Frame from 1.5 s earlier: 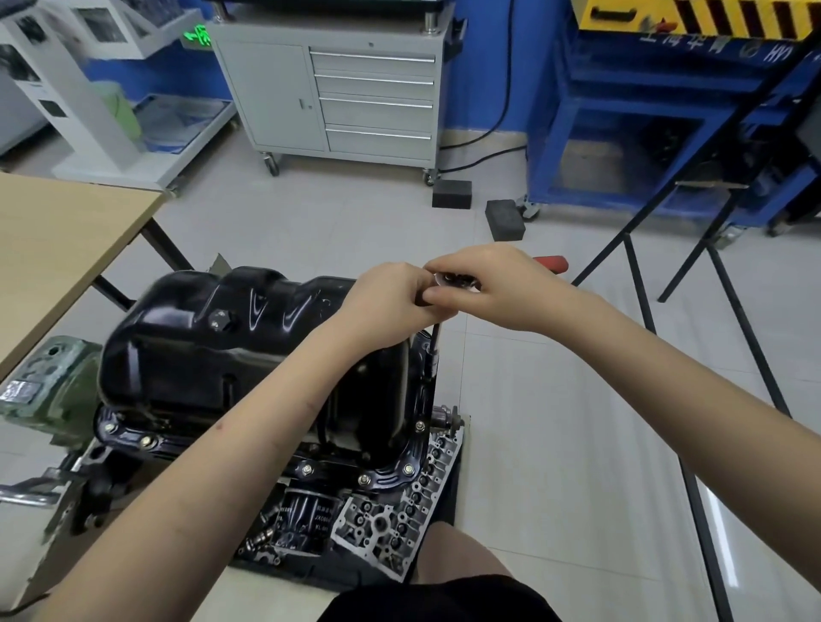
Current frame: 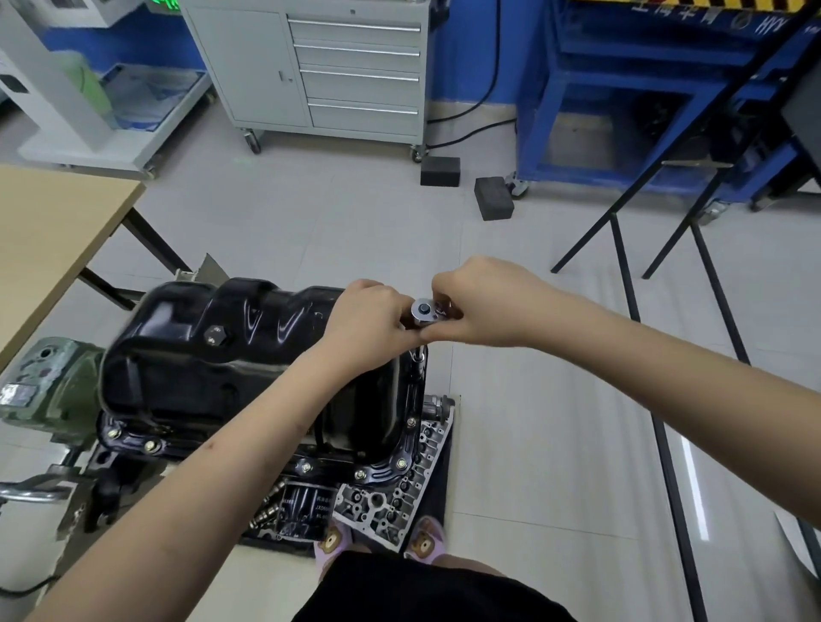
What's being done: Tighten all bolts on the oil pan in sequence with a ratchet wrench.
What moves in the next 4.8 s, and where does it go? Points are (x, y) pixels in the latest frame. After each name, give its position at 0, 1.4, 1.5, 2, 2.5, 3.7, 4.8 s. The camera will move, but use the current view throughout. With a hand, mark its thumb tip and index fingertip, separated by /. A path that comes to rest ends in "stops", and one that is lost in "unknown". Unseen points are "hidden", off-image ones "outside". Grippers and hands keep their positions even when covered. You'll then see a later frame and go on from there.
red-handled ratchet wrench with extension socket: (434, 312) (448, 330) (440, 328) (446, 315) (443, 310) (432, 311) (428, 301)
left hand: (437, 320)/(399, 329) (429, 329)/(401, 337) (422, 330)/(396, 335) (434, 320)/(421, 331) (432, 324)/(423, 330) (435, 314)/(400, 331) (435, 312)/(406, 330)
right hand: (417, 329)/(441, 306) (417, 338)/(440, 320) (411, 343)/(431, 329) (431, 329)/(449, 325) (450, 311)/(443, 298) (430, 319)/(426, 300) (430, 318)/(436, 302)

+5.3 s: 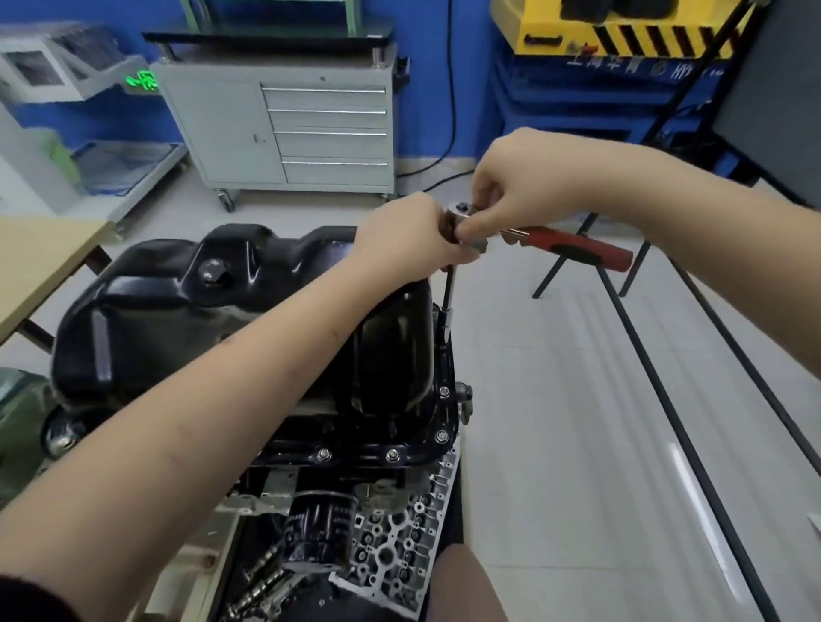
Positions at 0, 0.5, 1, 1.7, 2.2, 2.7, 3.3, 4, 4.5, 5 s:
red-handled ratchet wrench with extension socket: (505, 232) (464, 218) (465, 222) (464, 220) (465, 221) (466, 222) (464, 224) (502, 252) (505, 245) (507, 246)
right hand: (450, 234)/(490, 235) (464, 233)/(448, 225) (464, 240)/(453, 229) (457, 239)/(472, 222) (460, 243)/(462, 224) (465, 241)/(448, 227) (457, 246)/(468, 227) (447, 238)/(494, 241) (440, 235)/(482, 231) (443, 233)/(500, 224)

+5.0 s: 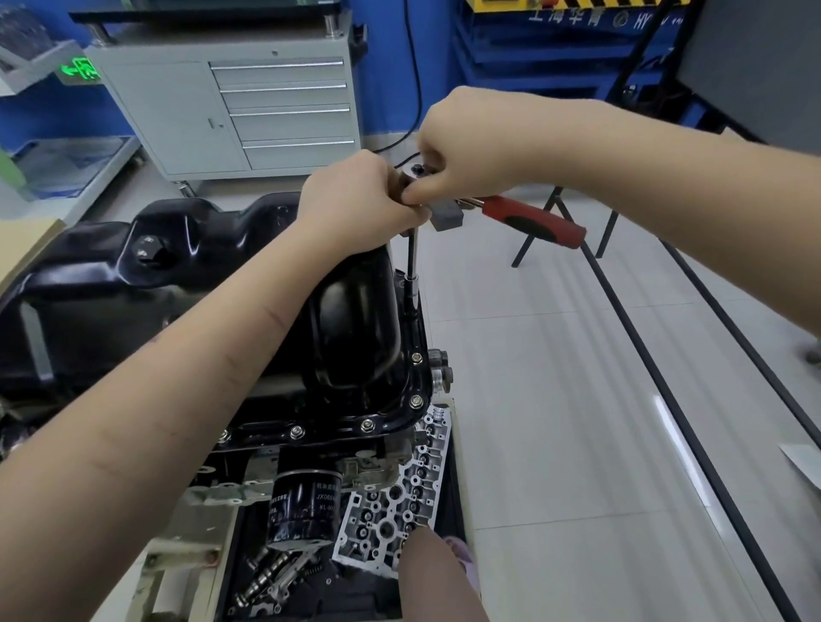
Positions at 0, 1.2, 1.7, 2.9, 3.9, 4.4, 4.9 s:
red-handled ratchet wrench with extension socket: (467, 201) (422, 180) (422, 181) (426, 184) (437, 188) (459, 222) (438, 194)
left hand: (423, 208)/(405, 223) (424, 211)/(397, 227) (430, 211)/(394, 225) (426, 217)/(400, 228) (435, 215)/(414, 225) stops
right hand: (399, 191)/(457, 177) (416, 203)/(417, 194) (415, 206)/(423, 193) (419, 214)/(415, 204) (416, 219)/(450, 214) (411, 218)/(457, 222) (428, 222)/(440, 220)

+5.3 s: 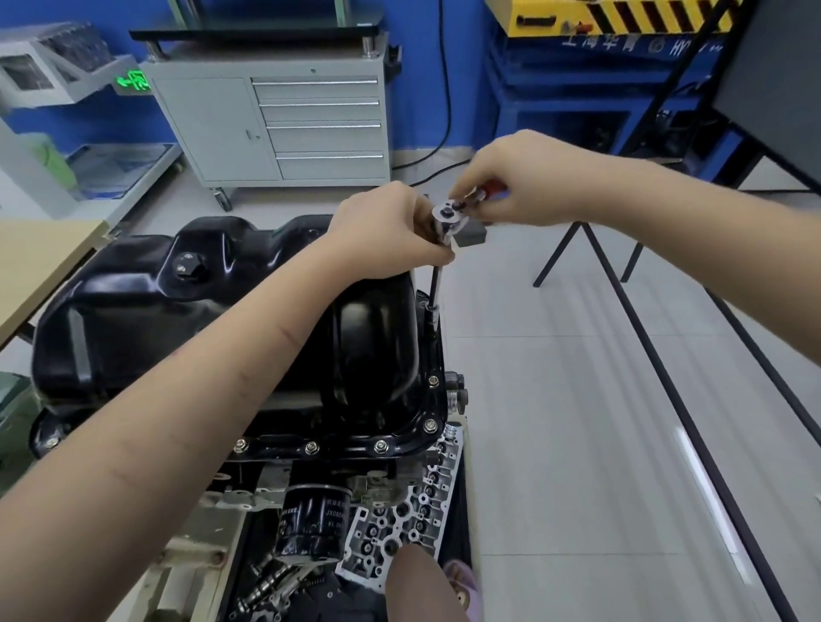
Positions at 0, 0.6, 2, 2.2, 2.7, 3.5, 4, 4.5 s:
red-handled ratchet wrench with extension socket: (457, 209) (433, 230) (454, 219) (475, 253) (441, 217) stops
left hand: (453, 252)/(435, 248) (441, 233)/(431, 219) (461, 253)/(437, 236) (460, 250)/(439, 229) (451, 250)/(431, 231) (450, 255)/(451, 223) (453, 255)/(437, 248) (450, 250)/(422, 241)
right hand: (464, 209)/(446, 207) (400, 339)/(410, 307) (448, 238)/(470, 225) (442, 234)/(465, 239) (446, 237)/(433, 226) (435, 243)/(451, 232) (444, 238)/(450, 232) (432, 226)/(462, 226)

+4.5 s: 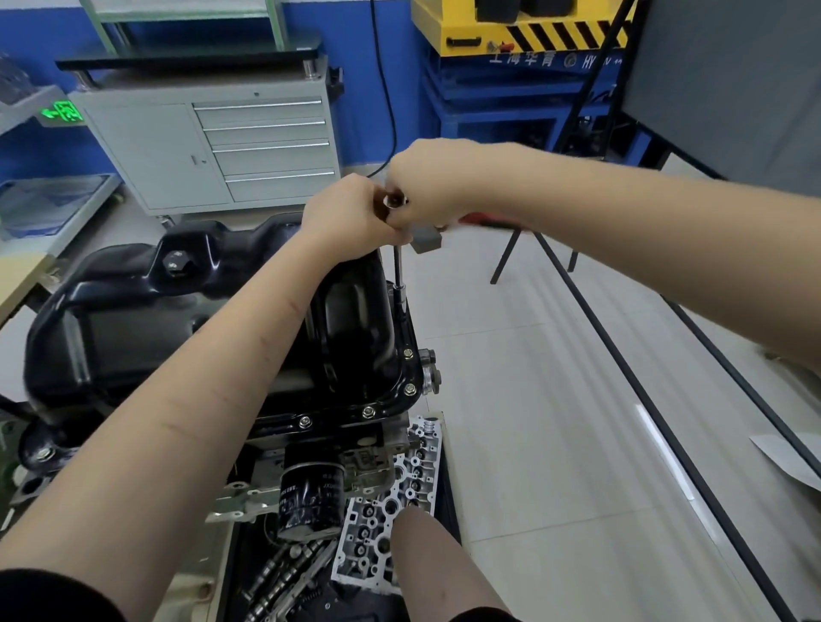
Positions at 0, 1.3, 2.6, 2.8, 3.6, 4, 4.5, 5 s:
red-handled ratchet wrench with extension socket: (400, 208) (430, 225) (401, 202) (397, 201) (392, 202) (398, 196) (414, 115) (465, 84)
left hand: (410, 235)/(385, 230) (410, 236)/(390, 231) (412, 231)/(383, 228) (400, 228)/(375, 225) (390, 223)/(377, 227) (410, 226)/(376, 223) (413, 184)/(406, 192) (349, 158)/(320, 174)
right hand: (393, 213)/(418, 211) (399, 215)/(420, 222) (387, 213)/(410, 205) (383, 202)/(414, 207) (384, 190)/(400, 199) (381, 194)/(410, 202) (398, 50)/(433, 97) (460, 14)/(451, 75)

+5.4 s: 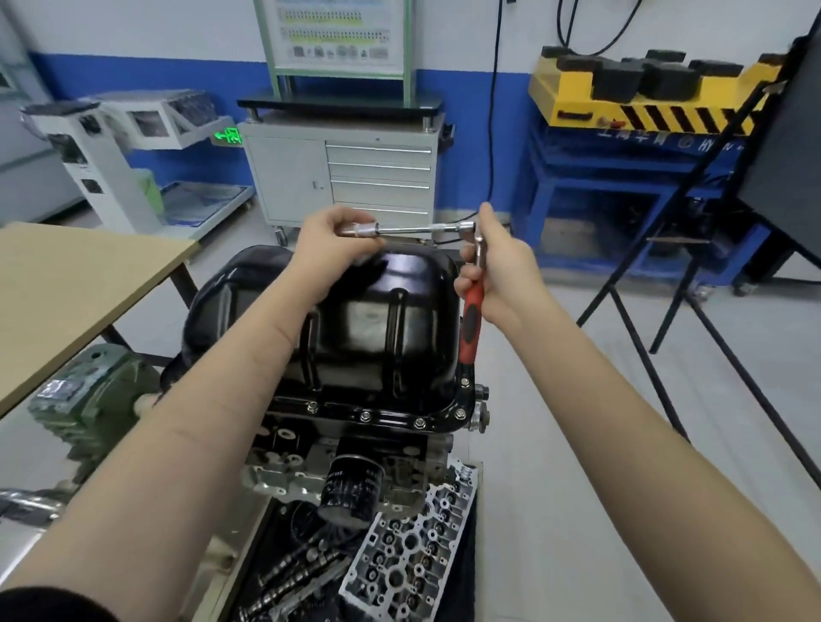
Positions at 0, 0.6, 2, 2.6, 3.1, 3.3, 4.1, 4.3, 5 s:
red-handled ratchet wrench with extension socket: (478, 246) (408, 244) (348, 186) (347, 201) (323, 210) (277, 226) (237, 214) (239, 224) (238, 236)
left hand: (384, 246)/(375, 223) (320, 244)/(303, 249) (304, 237)/(308, 228) (302, 256)/(305, 249) (288, 268)/(289, 276) (264, 282)/(272, 282) (247, 266)/(216, 272) (251, 270)/(223, 275) (254, 291)/(238, 288)
right hand: (476, 202)/(467, 235) (396, 210)/(388, 229) (333, 171)/(330, 180) (325, 185)/(313, 177) (299, 196)/(287, 180) (248, 205)/(248, 192) (208, 198)/(211, 194) (212, 211)/(213, 211) (210, 206)/(209, 214)

